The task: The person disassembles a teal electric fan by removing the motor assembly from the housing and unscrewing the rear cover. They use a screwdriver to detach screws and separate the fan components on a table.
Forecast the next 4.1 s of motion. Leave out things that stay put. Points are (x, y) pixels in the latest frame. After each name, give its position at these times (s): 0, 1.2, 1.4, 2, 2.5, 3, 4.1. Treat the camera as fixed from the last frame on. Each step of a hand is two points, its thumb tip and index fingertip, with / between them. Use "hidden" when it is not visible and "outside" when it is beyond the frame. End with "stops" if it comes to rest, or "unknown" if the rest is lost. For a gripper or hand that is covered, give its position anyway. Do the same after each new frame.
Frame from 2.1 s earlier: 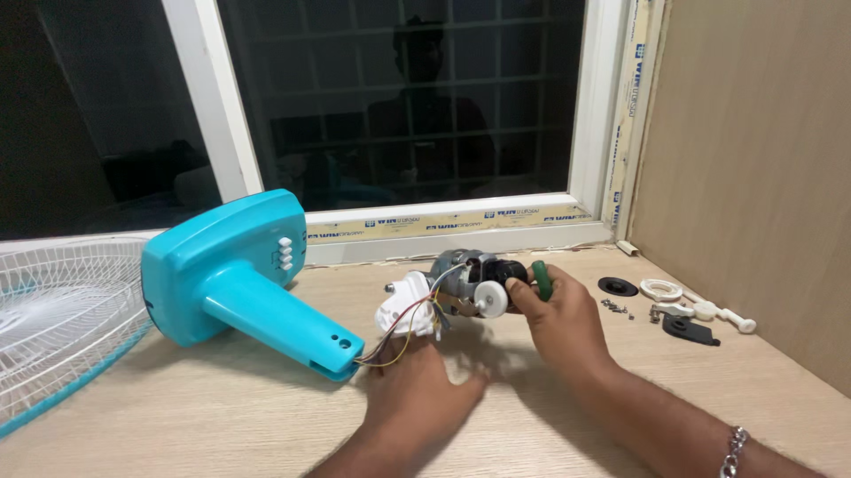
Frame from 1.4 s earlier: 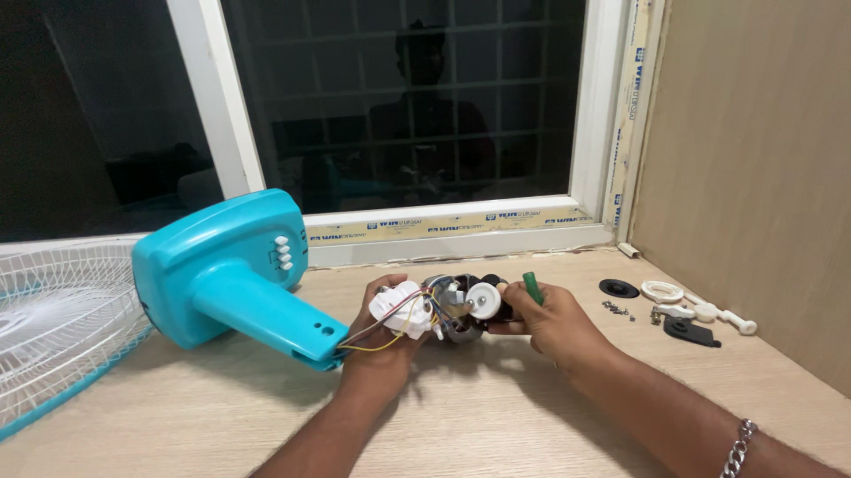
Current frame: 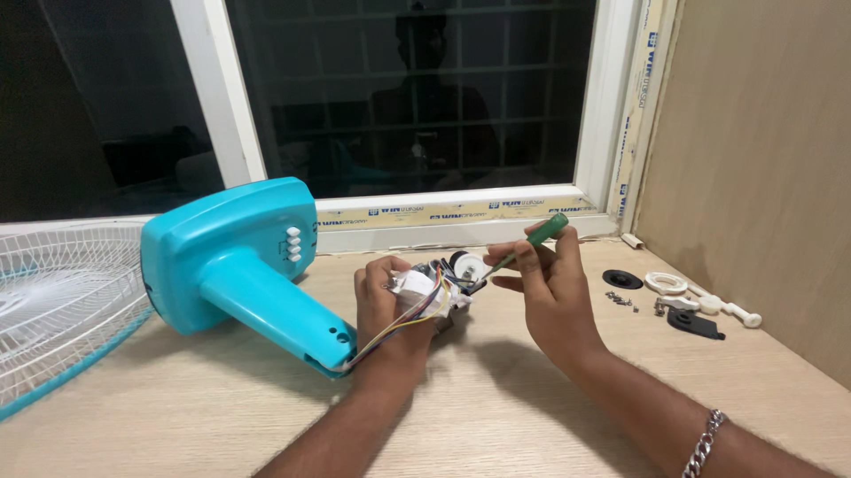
green-handled screwdriver: (527, 243) (513, 250) (495, 255) (492, 267) (500, 260) stops
left hand: (439, 303)/(404, 269) (439, 303)/(410, 275) (439, 304)/(412, 276) (455, 314)/(421, 277) (447, 309)/(423, 275) (457, 312)/(419, 273) (447, 302)/(425, 276)
right hand: (526, 243)/(525, 238) (503, 255)/(513, 253) (483, 270)/(496, 246) (493, 255)/(493, 236) (500, 264)/(504, 221) (504, 258)/(502, 232) (488, 269)/(485, 214)

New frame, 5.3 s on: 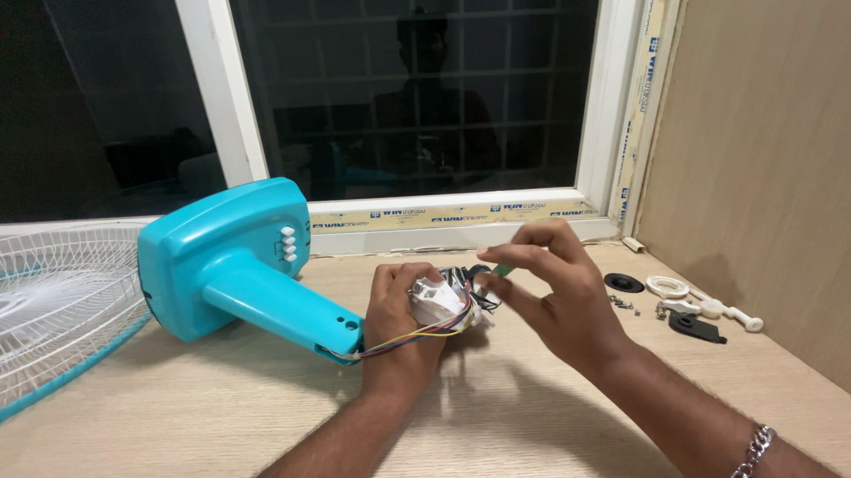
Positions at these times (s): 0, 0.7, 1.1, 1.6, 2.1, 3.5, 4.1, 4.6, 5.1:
fan motor assembly with white bracket: (452, 295) (452, 295) (452, 298) (456, 300) (462, 293) (495, 292) (476, 306) (483, 296) (485, 294)
green-handled screwdriver: (504, 268) (555, 240) (517, 297) (526, 286) (630, 264) (555, 302) (536, 296) (533, 291) (513, 297)
left hand: (458, 312)/(437, 277) (457, 315)/(437, 277) (460, 318)/(441, 279) (465, 314)/(447, 277) (457, 278)/(440, 252) (474, 278)/(446, 246) (495, 393)/(478, 390) (442, 424)/(411, 429) (339, 344)/(320, 306)
right hand: (486, 281)/(482, 249) (521, 236)/(517, 236) (494, 307)/(478, 279) (504, 295)/(498, 280) (603, 287)/(606, 282) (513, 325)/(523, 292) (501, 336)/(500, 287) (507, 325)/(514, 285) (477, 322)/(483, 295)

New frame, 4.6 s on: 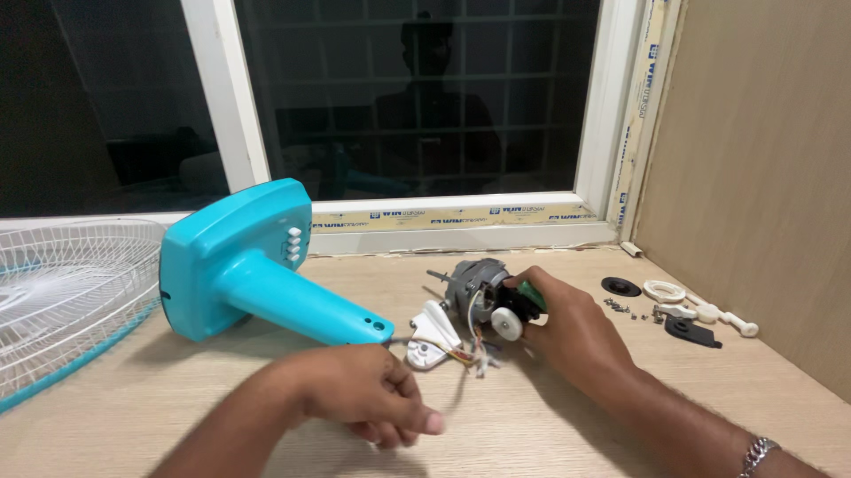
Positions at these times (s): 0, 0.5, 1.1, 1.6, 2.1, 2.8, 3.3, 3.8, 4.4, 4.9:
green-handled screwdriver: (532, 295) (513, 301) (434, 337) (439, 345) (441, 328) (550, 279) (504, 307) (443, 317) (454, 289) (497, 318)
left hand: (442, 425)/(411, 430) (340, 345)/(322, 307) (326, 332)/(349, 277) (333, 328)/(354, 281) (334, 339)/(362, 284) (408, 402)/(410, 313) (388, 376)/(400, 318) (352, 346)/(383, 295) (358, 346)/(393, 290) (451, 351)/(459, 291)
right hand: (507, 328)/(514, 289) (477, 325)/(483, 299) (422, 352)/(419, 335) (410, 374)/(418, 337) (424, 350)/(425, 320) (530, 324)/(519, 283) (488, 332)/(508, 316) (450, 332)/(433, 298) (449, 303)/(442, 273) (465, 345)/(482, 284)

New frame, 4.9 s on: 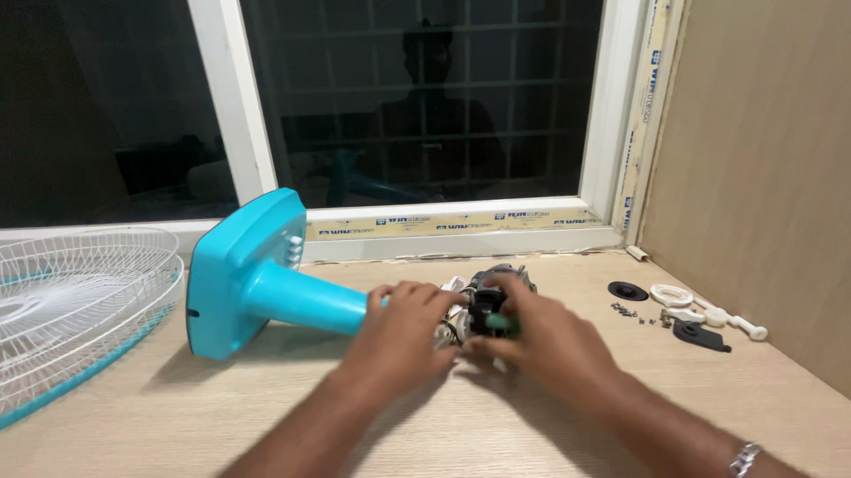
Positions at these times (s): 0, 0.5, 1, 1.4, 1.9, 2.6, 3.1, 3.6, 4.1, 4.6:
fan motor assembly with white bracket: (492, 303) (487, 301) (504, 289) (527, 272) (528, 274) (499, 291) (489, 305) (486, 314) (476, 311) (476, 308)
green-handled screwdriver: (501, 323) (511, 321) (566, 293) (604, 285) (607, 291) (557, 304) (516, 333) (564, 298) (576, 296) (563, 320)
left hand: (455, 356)/(463, 295) (473, 350)/(467, 295) (475, 348)/(460, 292) (460, 330)/(453, 294) (443, 336)/(436, 305) (446, 337)/(439, 290) (482, 353)/(475, 285) (503, 367)/(468, 295) (434, 321)/(421, 284) (420, 309)/(421, 281)
right hand: (470, 350)/(486, 289) (484, 330)/(499, 264) (520, 300)/(529, 270) (567, 268)/(565, 261) (567, 272)/(566, 265) (514, 310)/(523, 299) (477, 343)/(491, 323) (529, 309)/(533, 298) (544, 314)/(547, 289) (541, 327)/(543, 316)

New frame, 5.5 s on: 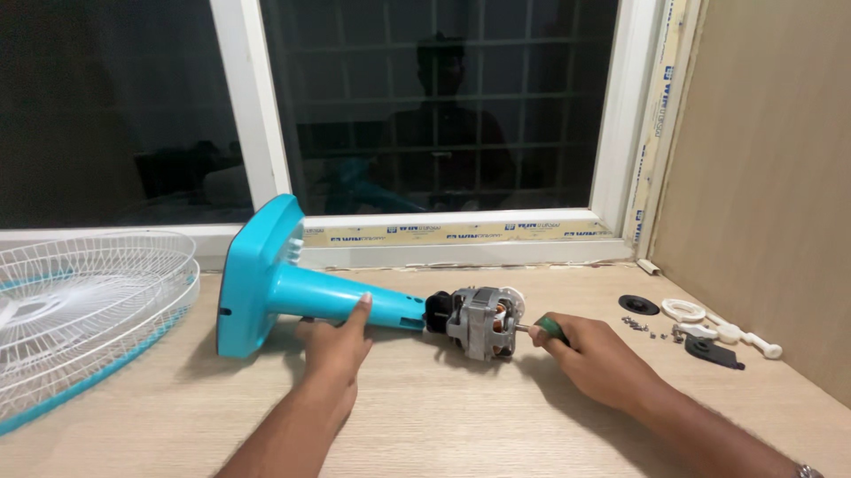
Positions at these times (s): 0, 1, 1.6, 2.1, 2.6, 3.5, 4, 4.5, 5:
teal fan base with neck: (286, 285) (282, 285) (282, 285) (282, 285) (282, 285) (282, 285) (282, 285) (267, 288) (265, 291)
fan motor assembly with white bracket: (479, 323) (441, 344) (436, 342) (442, 330) (456, 303) (477, 321) (495, 320) (501, 329) (512, 327)
green-handled screwdriver: (555, 331) (532, 343) (553, 353) (564, 316) (556, 282) (553, 294) (543, 282) (531, 277) (539, 284)
left hand: (368, 300)/(318, 313) (404, 299)/(418, 320) (393, 300)/(406, 317) (398, 307)/(403, 321) (421, 320)/(409, 301) (461, 353)/(437, 325) (502, 353)/(479, 323) (383, 288)/(350, 274) (326, 292)/(268, 335)
right hand: (539, 333)/(539, 343) (497, 342)/(486, 345) (527, 373)/(520, 374) (537, 325)/(529, 343) (535, 270)/(524, 291) (533, 290)/(525, 301) (516, 269)/(529, 286) (489, 303)/(521, 294) (507, 301)/(515, 292)

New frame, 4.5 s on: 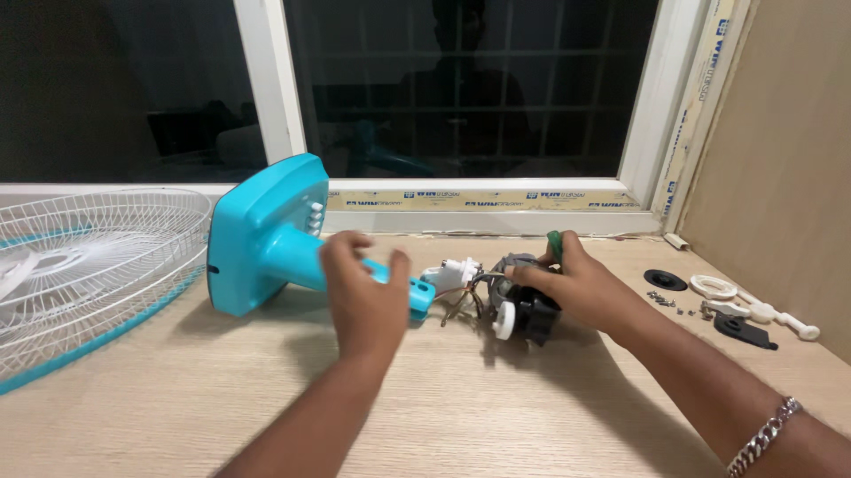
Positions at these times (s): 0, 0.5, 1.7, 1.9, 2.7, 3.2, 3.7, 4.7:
teal fan base with neck: (285, 247) (282, 251) (282, 248) (285, 252) (315, 256) (322, 254) (307, 261) (434, 294)
fan motor assembly with white bracket: (521, 299) (532, 297) (539, 295) (539, 295) (522, 283) (524, 283) (496, 270) (480, 248)
green-handled screwdriver: (556, 247) (563, 255) (576, 260) (576, 260) (575, 247) (558, 259) (524, 238) (537, 179)
left hand: (403, 251)/(369, 236) (343, 254)/(285, 295) (338, 254)/(340, 264) (342, 256)/(344, 265) (383, 256)/(361, 262) (392, 260)/(381, 254) (288, 256)/(230, 193) (427, 314)/(457, 199)
right hand: (511, 271)/(544, 264) (529, 270)/(536, 262) (545, 272)/(540, 254) (545, 272)/(540, 255) (531, 251)/(557, 244) (519, 301)/(561, 273) (516, 289)/(528, 244) (504, 164)/(500, 184)

